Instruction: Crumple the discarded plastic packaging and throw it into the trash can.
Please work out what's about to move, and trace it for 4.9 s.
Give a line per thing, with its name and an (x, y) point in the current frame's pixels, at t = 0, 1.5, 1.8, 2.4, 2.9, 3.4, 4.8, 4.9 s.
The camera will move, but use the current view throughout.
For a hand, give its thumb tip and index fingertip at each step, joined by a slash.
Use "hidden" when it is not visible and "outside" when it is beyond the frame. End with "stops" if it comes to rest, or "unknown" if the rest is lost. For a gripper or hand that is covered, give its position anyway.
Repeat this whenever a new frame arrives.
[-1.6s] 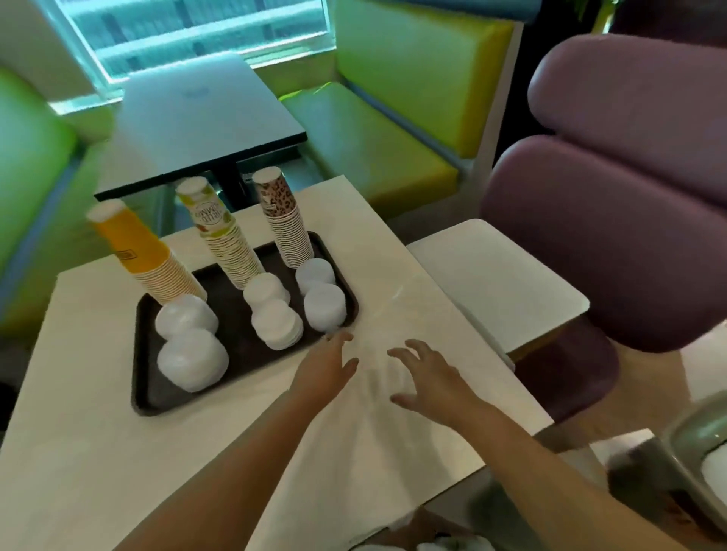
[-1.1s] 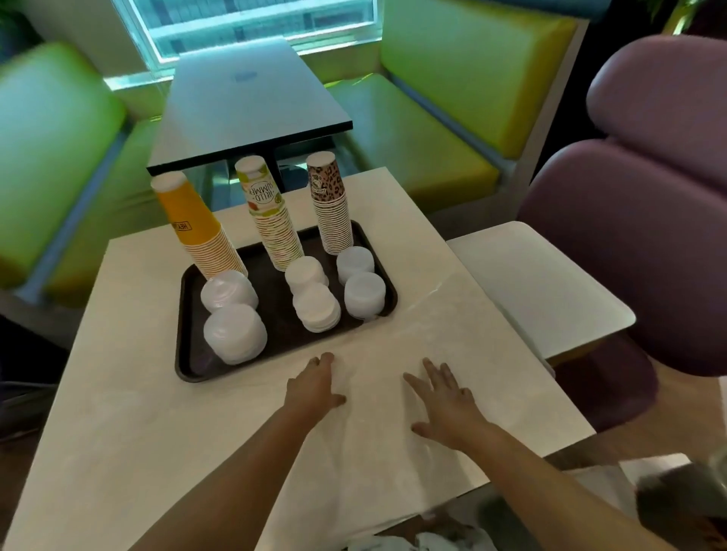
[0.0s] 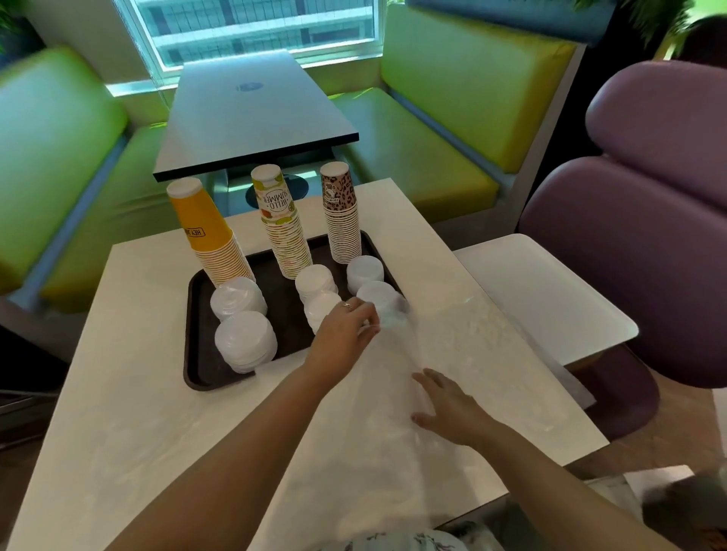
clear plastic bag: (398, 381) (315, 373) (247, 335) (349, 324) (395, 368) (379, 389) (387, 304) (387, 300)
left hand: (379, 326)/(374, 326) (227, 261)/(222, 266) (217, 198)/(205, 211) (356, 272)/(369, 282) (334, 346)/(333, 335) (305, 352)/(300, 354) (394, 321)/(390, 262) (389, 316)/(385, 299)
right hand: (408, 411)/(413, 368) (439, 371)/(449, 339) (439, 364)/(455, 331) (408, 293)/(444, 209) (469, 297)/(475, 310) (452, 325)/(460, 336) (396, 294)/(391, 278) (402, 277)/(398, 263)

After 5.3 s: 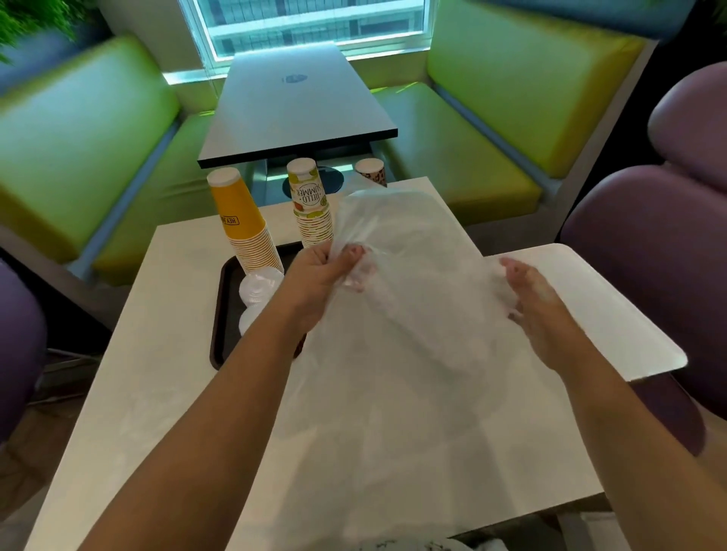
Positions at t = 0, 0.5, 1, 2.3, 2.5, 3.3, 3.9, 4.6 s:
clear plastic bag: (415, 295) (416, 318) (476, 267) (439, 423) (443, 414) (456, 373) (472, 425) (499, 427)
left hand: (358, 248)/(370, 251) (379, 297)/(381, 293) (402, 292)/(405, 282) (425, 469)/(423, 398) (400, 434)/(412, 408) (417, 362)/(415, 346) (430, 412)/(425, 415) (488, 438)/(499, 370)
right hand: (502, 257)/(488, 260) (460, 312)/(459, 294) (549, 292)/(527, 285) (441, 430)/(445, 399) (449, 437)/(460, 385) (495, 376)/(477, 356) (522, 438)/(504, 437) (508, 436)/(551, 419)

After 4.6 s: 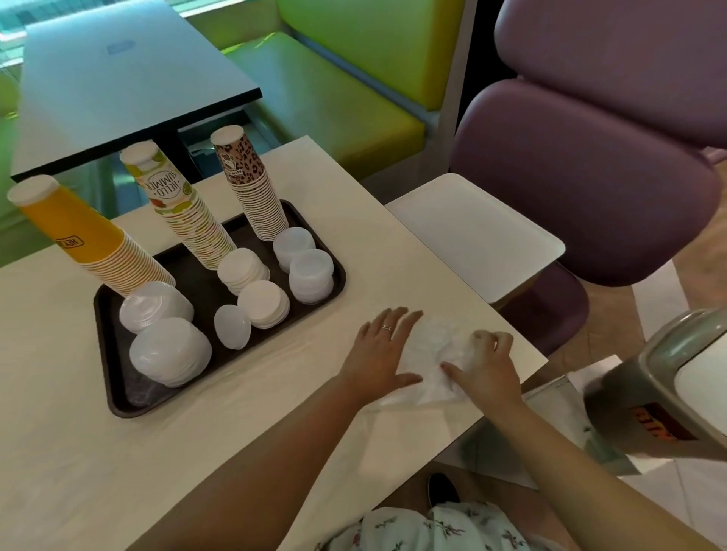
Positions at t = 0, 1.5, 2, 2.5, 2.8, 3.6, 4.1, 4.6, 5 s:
clear plastic bag: (432, 361) (595, 347) (726, 399) (714, 394) hidden hidden hidden hidden hidden
white swing lid of trash can: (704, 384) (704, 384) (704, 384) outside outside outside outside hidden hidden
left hand: (424, 375)/(418, 310) (556, 321)/(568, 323) (627, 351)/(665, 369) (656, 398)/(673, 401) (633, 417)/(672, 407) (652, 392)/(681, 390) (563, 302)/(569, 294) (333, 348)/(333, 325) (269, 427)/(230, 372)

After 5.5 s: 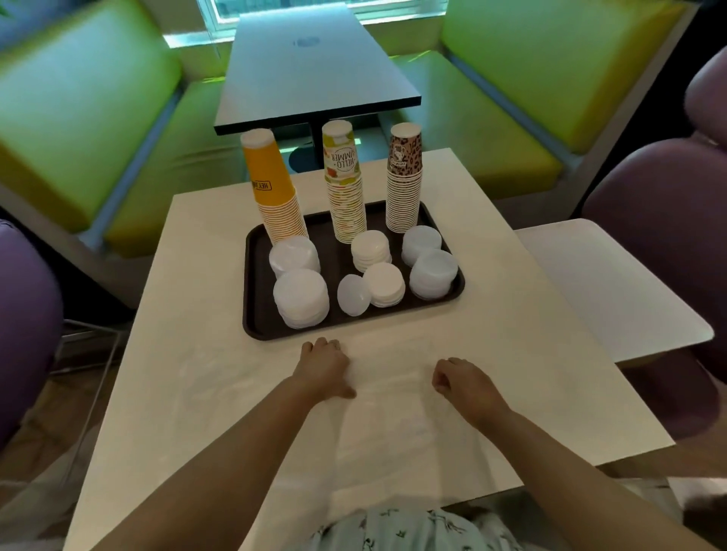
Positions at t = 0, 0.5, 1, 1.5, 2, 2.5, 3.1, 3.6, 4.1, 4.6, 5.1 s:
clear plastic bag: (329, 403) (401, 322) (468, 290) (465, 305) (474, 293) (483, 293) (489, 297) (485, 296) (446, 353) (439, 352) (448, 367)
left hand: (356, 388)/(342, 364) (392, 261)/(397, 271) (420, 285)/(387, 231) (433, 270)/(434, 241) (414, 261)/(404, 254) (478, 305)/(470, 285) (441, 262)/(443, 263) (415, 296)/(423, 272) (398, 349)/(394, 369) (402, 361)/(381, 357) (410, 378)/(403, 392)
right hand: (441, 383)/(436, 386) (450, 308)/(463, 291) (498, 285)/(544, 239) (472, 311)/(482, 262) (529, 279)/(547, 263) (500, 266)/(496, 266) (546, 306)/(491, 284) (504, 327)/(501, 309) (479, 359)/(495, 403) (454, 364)/(485, 311) (440, 424)/(439, 356)

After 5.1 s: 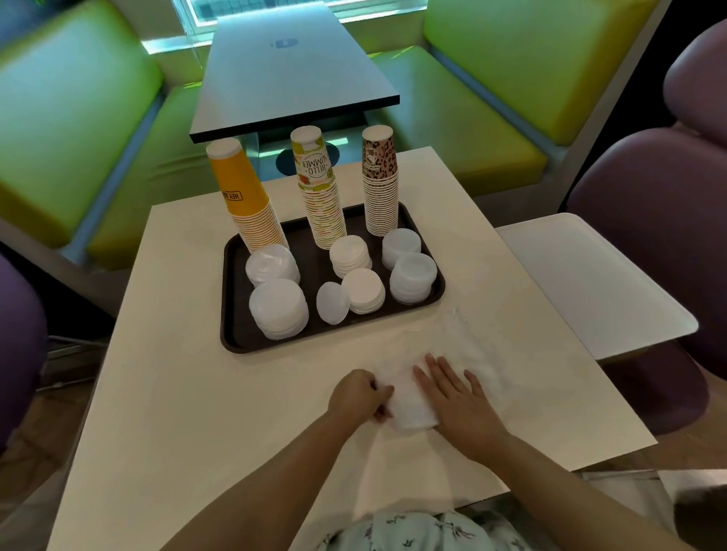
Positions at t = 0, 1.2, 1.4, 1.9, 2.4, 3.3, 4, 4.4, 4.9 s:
clear plastic bag: (426, 375) (435, 374) (435, 380) (436, 385) (430, 381) (467, 348) (563, 341) (619, 360) outside
left hand: (390, 386)/(383, 401) (405, 382)/(392, 393) (411, 387)/(397, 362) (426, 413)/(444, 376) (412, 402)/(432, 373) (463, 331)/(457, 331) (565, 382)/(552, 320) (591, 354)/(584, 340) outside
right hand: (422, 432)/(419, 363) (463, 393)/(459, 399) (467, 400)/(477, 411) (452, 388)/(462, 364) (453, 410)/(435, 384) (470, 352)/(459, 332) (550, 366)/(570, 307) (629, 373)/(641, 375) outside

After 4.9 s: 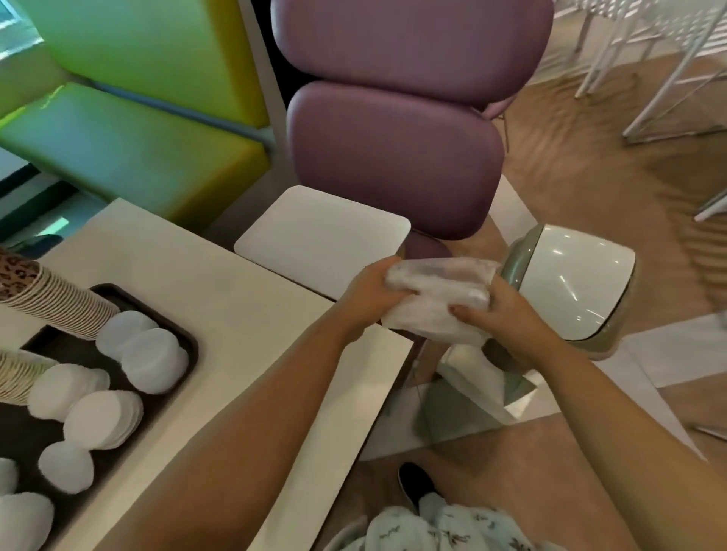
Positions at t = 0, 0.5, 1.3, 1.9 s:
clear plastic bag: (441, 298) (537, 300) hidden hidden
white swing lid of trash can: (576, 281) (576, 281) (580, 265) (576, 272)
left hand: (425, 280)/(419, 275) (497, 288)/(501, 280) (508, 325)/(521, 322) (507, 334)/(518, 327)
right hand: (444, 304)/(450, 275) (551, 297)/(558, 297) (540, 313)/(541, 316) (525, 311)/(513, 310)

